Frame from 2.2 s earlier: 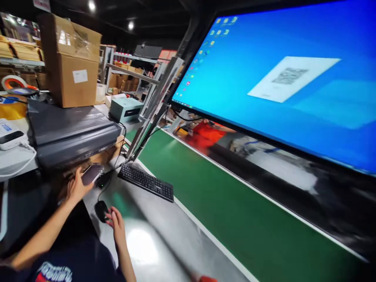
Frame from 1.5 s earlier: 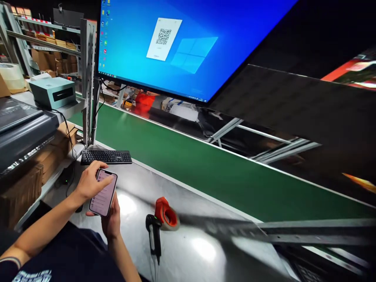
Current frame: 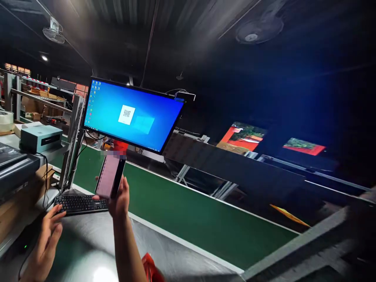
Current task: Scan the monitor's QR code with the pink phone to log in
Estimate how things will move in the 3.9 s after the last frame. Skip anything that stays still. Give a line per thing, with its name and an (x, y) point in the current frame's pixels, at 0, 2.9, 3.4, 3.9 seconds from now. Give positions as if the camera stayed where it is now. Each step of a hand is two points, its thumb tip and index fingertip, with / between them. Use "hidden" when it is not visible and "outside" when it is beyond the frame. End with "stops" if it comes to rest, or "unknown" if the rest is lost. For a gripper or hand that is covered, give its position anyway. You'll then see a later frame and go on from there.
pink smartphone: (110, 175) (56, 228) (58, 230) (60, 231)
left hand: (59, 221)/(59, 207) (55, 244)/(59, 216) (60, 250)/(61, 217) (57, 251)/(64, 217)

